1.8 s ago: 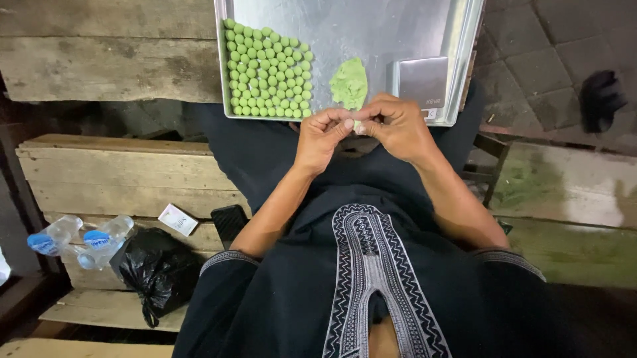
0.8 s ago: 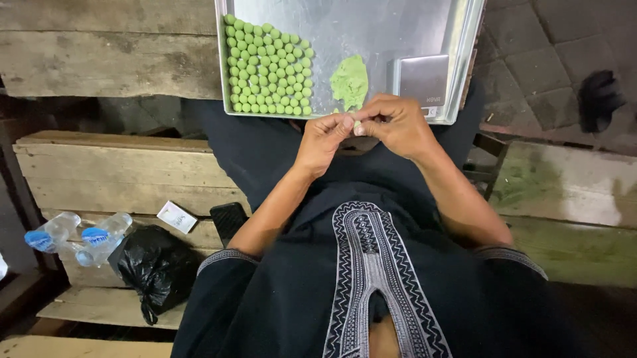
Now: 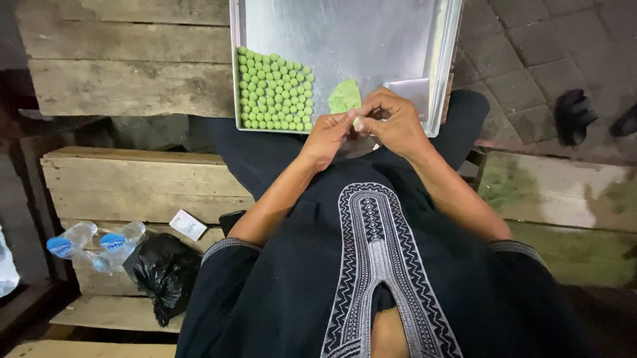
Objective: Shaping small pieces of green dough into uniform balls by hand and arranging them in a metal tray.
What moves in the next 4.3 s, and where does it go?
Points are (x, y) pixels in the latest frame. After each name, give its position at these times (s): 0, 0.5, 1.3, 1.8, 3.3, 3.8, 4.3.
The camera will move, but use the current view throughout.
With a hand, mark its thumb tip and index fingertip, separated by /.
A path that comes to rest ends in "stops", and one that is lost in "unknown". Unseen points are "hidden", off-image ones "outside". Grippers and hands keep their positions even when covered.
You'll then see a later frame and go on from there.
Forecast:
small green dough ball: (356, 121) (358, 99) (366, 108) (385, 105) (356, 110) (357, 106) hidden
left hand: (351, 113)/(360, 122) (354, 95)/(361, 98) (365, 110)/(365, 102) (384, 109)/(375, 100) (353, 99)/(362, 102) (361, 103)/(363, 93) (365, 123)/(368, 72)
right hand: (352, 122)/(358, 112) (357, 94)/(355, 86) (373, 105)/(370, 95) (389, 102)/(389, 97) (361, 106)/(357, 98) (379, 72)/(373, 60) (375, 73)/(369, 37)

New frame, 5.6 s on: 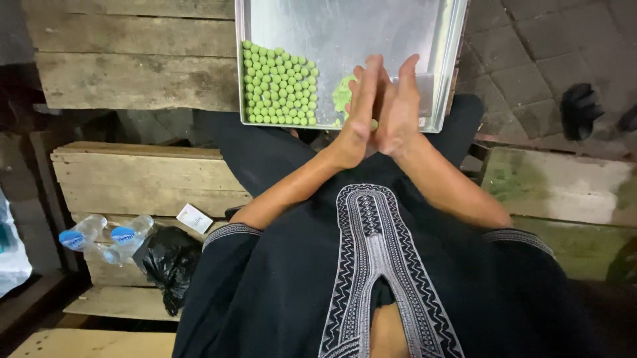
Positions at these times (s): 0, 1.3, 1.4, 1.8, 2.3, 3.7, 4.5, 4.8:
left hand: (361, 130)/(376, 67) (411, 173)/(418, 95) (409, 153)/(411, 79) (385, 127)/(383, 80) (393, 153)/(391, 86) (400, 152)/(405, 83) (385, 129)/(382, 71) (391, 131)/(387, 76)
right hand: (418, 61)/(367, 59) (397, 104)/(356, 88) (398, 98)/(351, 88) (386, 92)/(349, 80) (406, 107)/(374, 87) (402, 144)/(396, 87) (380, 96)/(352, 86) (359, 105)/(347, 97)

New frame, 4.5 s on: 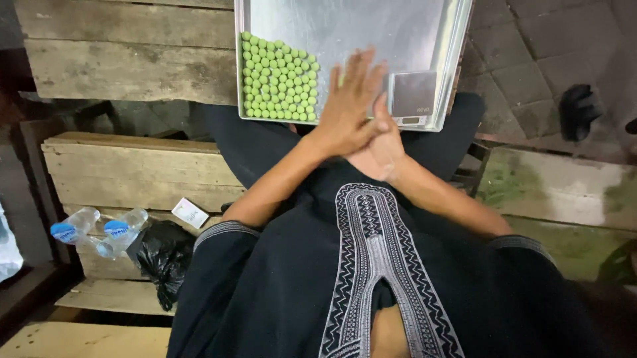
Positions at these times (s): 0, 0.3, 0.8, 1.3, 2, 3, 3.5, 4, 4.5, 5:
small green dough piece: hidden hidden hidden hidden hidden (338, 97) (353, 104) (351, 108) (343, 111) (353, 110)
left hand: (387, 128)/(386, 69) (393, 131)/(390, 74) (292, 100)/(275, 71) (298, 98)/(284, 70) (345, 92)/(338, 91) (340, 102)/(338, 106) (351, 97)/(352, 96) (346, 105)/(349, 103) (338, 100)/(342, 101) (353, 108)/(356, 100)
right hand: (383, 94)/(354, 83) (361, 103)/(348, 95) (334, 107)/(324, 105) (320, 105)/(336, 116) (358, 100)/(356, 90) (345, 98)/(342, 75) (354, 102)/(353, 91) (351, 109)/(351, 92) (347, 115)/(341, 102) (354, 108)/(355, 101)

